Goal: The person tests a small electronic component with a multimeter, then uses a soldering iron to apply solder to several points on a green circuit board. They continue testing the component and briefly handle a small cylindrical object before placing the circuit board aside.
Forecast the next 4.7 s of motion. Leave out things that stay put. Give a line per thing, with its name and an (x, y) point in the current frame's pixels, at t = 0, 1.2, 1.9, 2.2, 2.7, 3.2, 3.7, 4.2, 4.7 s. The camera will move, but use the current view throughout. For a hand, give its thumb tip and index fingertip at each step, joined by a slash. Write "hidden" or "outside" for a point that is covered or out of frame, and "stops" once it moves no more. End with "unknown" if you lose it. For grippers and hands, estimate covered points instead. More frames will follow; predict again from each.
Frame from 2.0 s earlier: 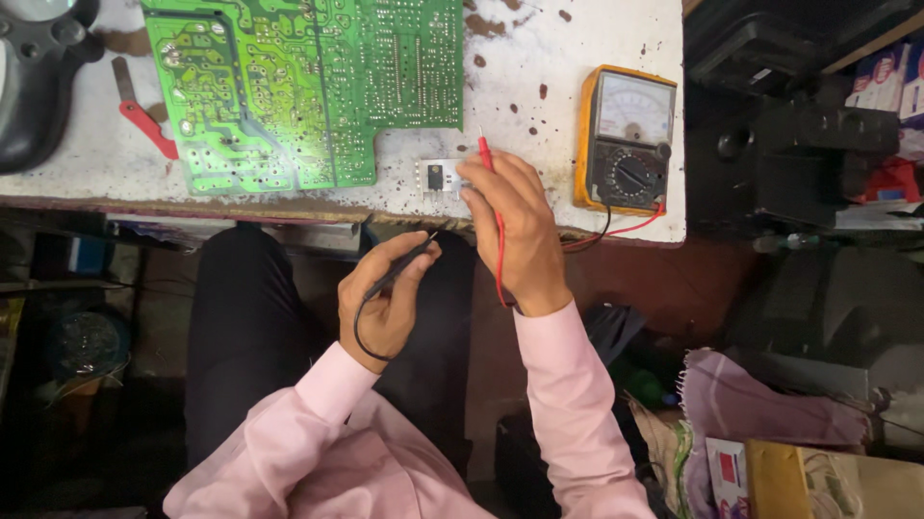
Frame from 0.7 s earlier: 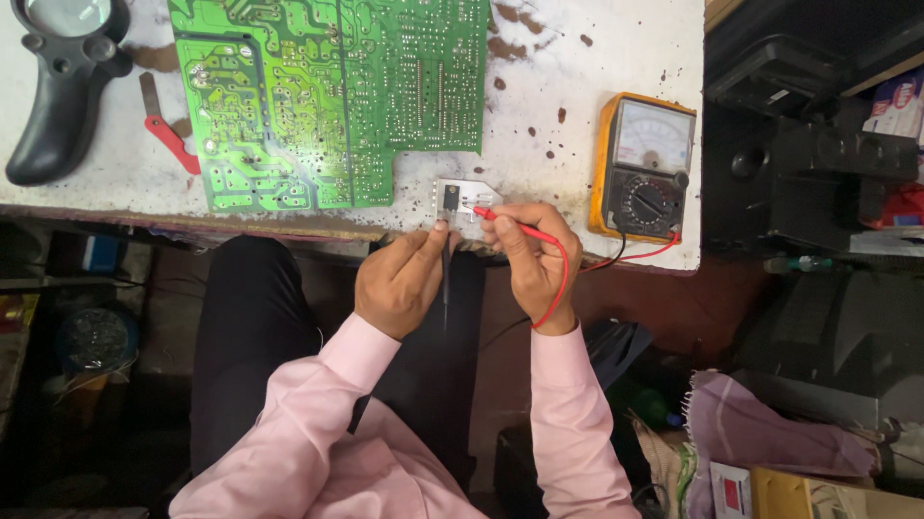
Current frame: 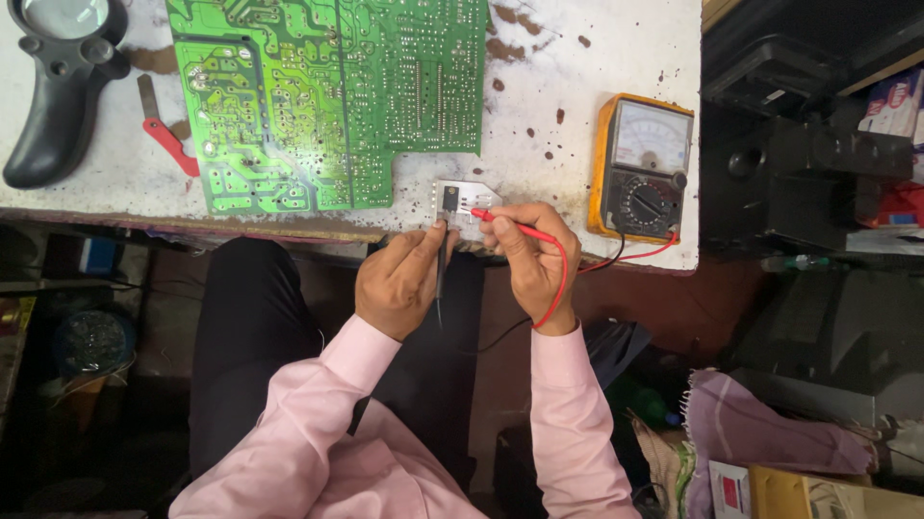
red multimeter probe: (507, 223) (485, 231) (485, 231) (488, 230) (496, 228) (496, 227) (501, 224) (492, 223) (488, 222)
right hand: (502, 221)/(498, 217) (474, 226)/(476, 221) (475, 225)/(477, 222) (480, 227)/(478, 223) (491, 221)/(488, 222) (491, 220)/(486, 220) (497, 220)/(492, 216) (487, 221)/(482, 215) (481, 217)/(476, 214)

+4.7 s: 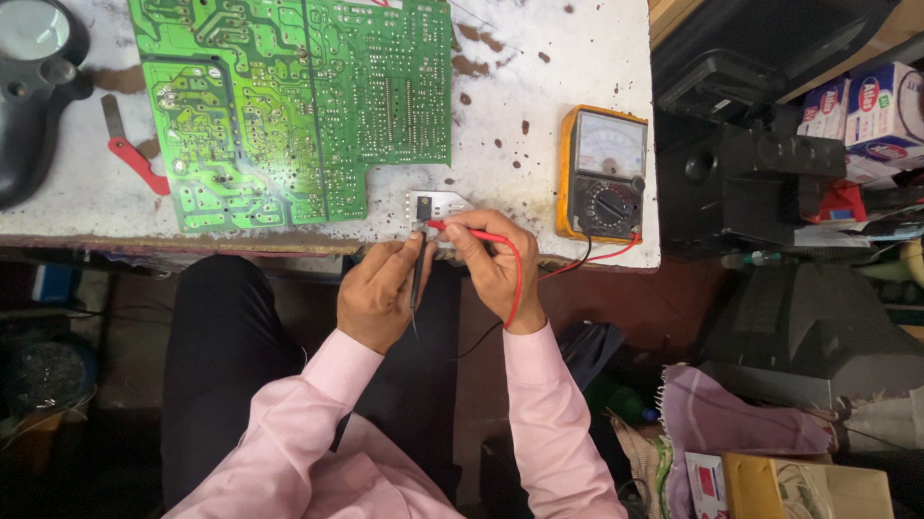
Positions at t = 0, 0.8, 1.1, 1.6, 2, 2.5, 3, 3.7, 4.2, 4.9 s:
right hand: (454, 226)/(450, 223) (454, 225)/(449, 222) (455, 225)/(451, 222) (470, 225)/(465, 226) stops

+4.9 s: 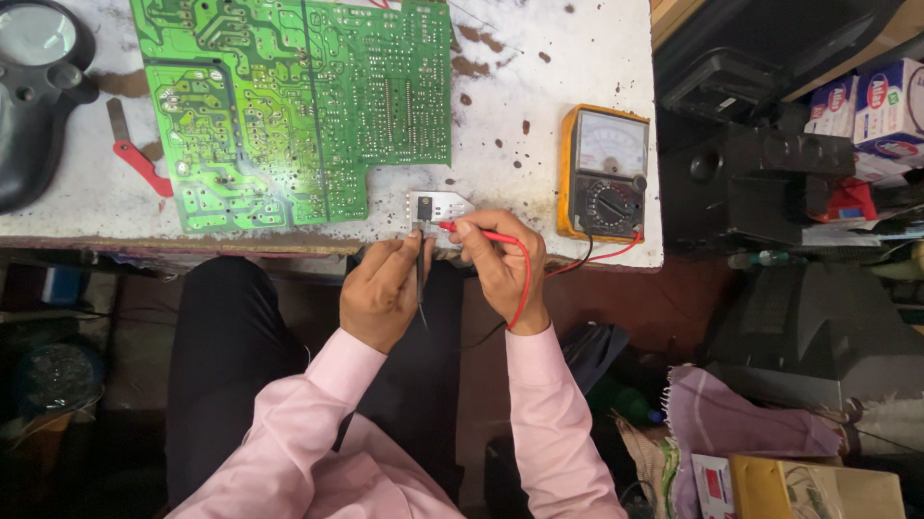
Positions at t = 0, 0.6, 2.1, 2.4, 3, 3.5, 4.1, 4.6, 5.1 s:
red multimeter probe: (472, 232) (478, 230) (535, 265) (522, 341) hidden hidden hidden hidden hidden
transistor on small metal heat sink: (439, 209) (439, 209) (439, 209) (439, 209) (437, 215) (428, 210) (514, 116) (505, 130) (505, 130)
yellow-handled soldering iron: hidden hidden hidden outside outside outside outside outside (107, 304)
left hand: (423, 243)/(420, 230) (434, 246)/(426, 229) (452, 277)/(450, 257) (455, 353)/(457, 344) (323, 302)/(307, 312) (188, 156)/(171, 130) (211, 186)/(215, 185) outside (145, 387)/(99, 398)
right hand: (467, 224)/(462, 225) (473, 224)/(468, 224) (535, 263)/(525, 256) (529, 340)/(513, 326) (424, 227)/(454, 200) (403, 214)/(430, 185) (503, 129)/(512, 127) (506, 160)/(500, 149) (124, 378)/(104, 325)

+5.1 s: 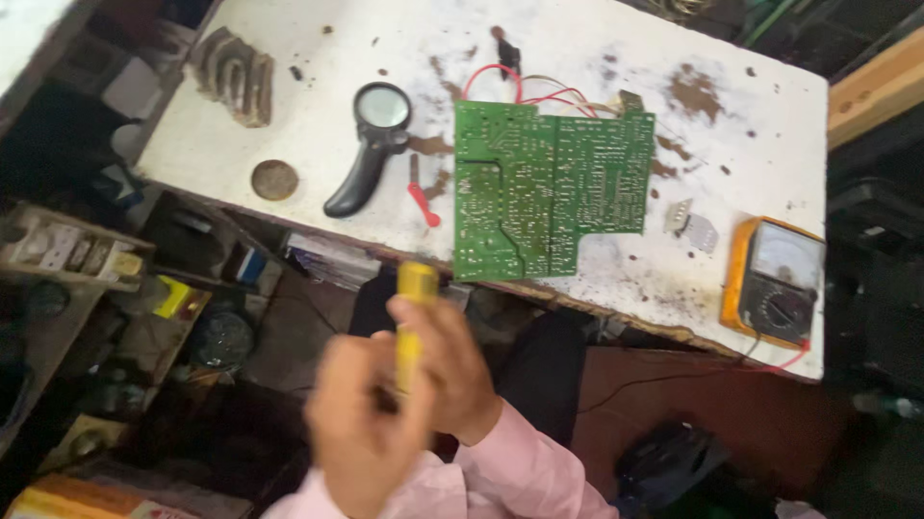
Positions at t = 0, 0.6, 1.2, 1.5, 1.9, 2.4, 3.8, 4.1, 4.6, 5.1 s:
green circuit board: (549, 187) (549, 187) (549, 187) (549, 187) (548, 188) (547, 189) (547, 190) (547, 190) (531, 187) (528, 186)
yellow-handled soldering iron: (416, 296) (363, 210) (496, 221) (601, 298) (542, 275) (530, 272) (536, 278) (536, 278) (674, 370) (682, 393)
left hand: (421, 362)/(398, 361) (395, 335)/(395, 329) (415, 366)/(409, 384) (430, 248)/(427, 229) (452, 203)/(462, 190) (454, 205)/(463, 198) (454, 203)/(459, 202) (452, 203)/(457, 203) (432, 185)/(436, 195) (431, 179)/(434, 192)
right hand: (393, 352)/(404, 310) (369, 205)/(362, 192) (539, 227)/(510, 199) (608, 301)/(613, 287) (547, 284)/(551, 265) (534, 281)/(540, 260) (544, 287)/(545, 270) (545, 285)/(544, 270) (699, 376)/(680, 357) (702, 401)/(691, 382)

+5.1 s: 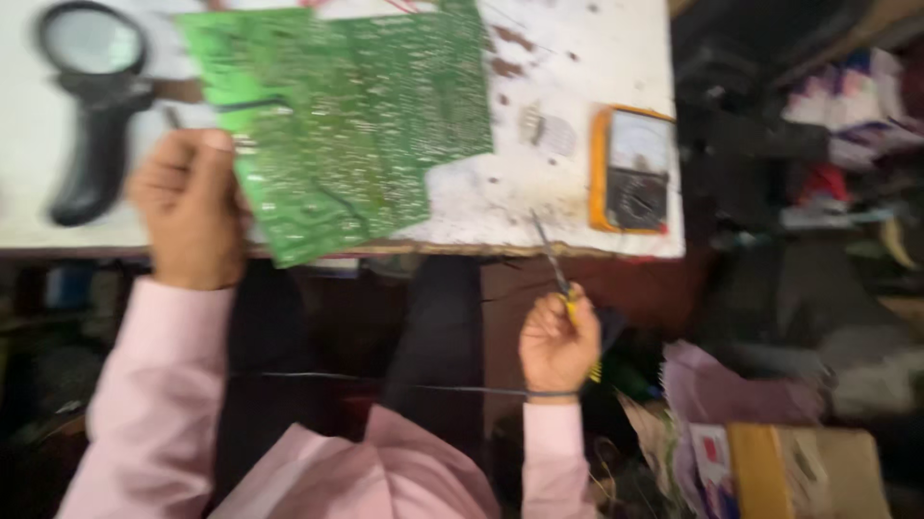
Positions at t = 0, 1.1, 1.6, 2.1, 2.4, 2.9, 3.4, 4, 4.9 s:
green circuit board: (346, 123) (371, 124) (371, 123) (372, 119) (373, 117) (372, 115) (371, 116) (366, 122) (370, 124)
yellow-handled soldering iron: (569, 303) (369, 129) (375, 121) (391, 184) (381, 232) (376, 225) (412, 211) (543, 291) (374, 239)
left hand: (220, 136)/(232, 152) (279, 162)/(281, 168) (282, 161)/(283, 167) (279, 161)/(283, 165) (278, 167)/(281, 167) (281, 169)/(284, 168) (273, 174)/(284, 169) (258, 141)/(266, 170) (257, 162)/(267, 170)
right hand: (588, 304)/(576, 288) (378, 120)/(370, 130) (377, 121)/(374, 110) (403, 189)/(398, 168) (389, 237)/(385, 216) (384, 225)/(379, 210) (428, 202)/(412, 208) (563, 284)/(548, 293) (383, 242)/(381, 227)

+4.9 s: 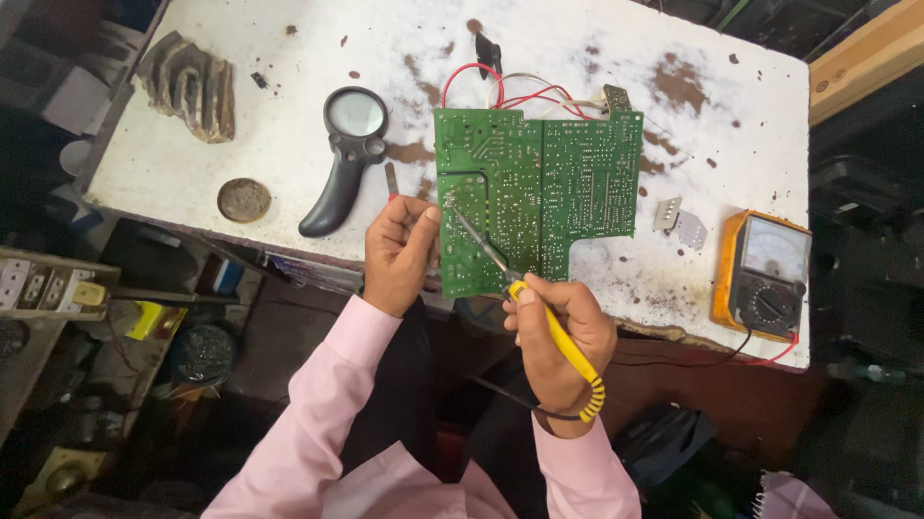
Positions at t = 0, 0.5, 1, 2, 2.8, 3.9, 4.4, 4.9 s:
yellow-handled soldering iron: (520, 291) (519, 291) (518, 290) (631, 352) (584, 339) (542, 289) (552, 282) (545, 280)
right hand: (528, 295)/(527, 282) (525, 293)/(527, 283) (526, 294)/(525, 285) (652, 343)/(635, 355) (600, 341)/(596, 327) (556, 289)/(547, 280) (566, 271)/(550, 274) (567, 271)/(551, 270)

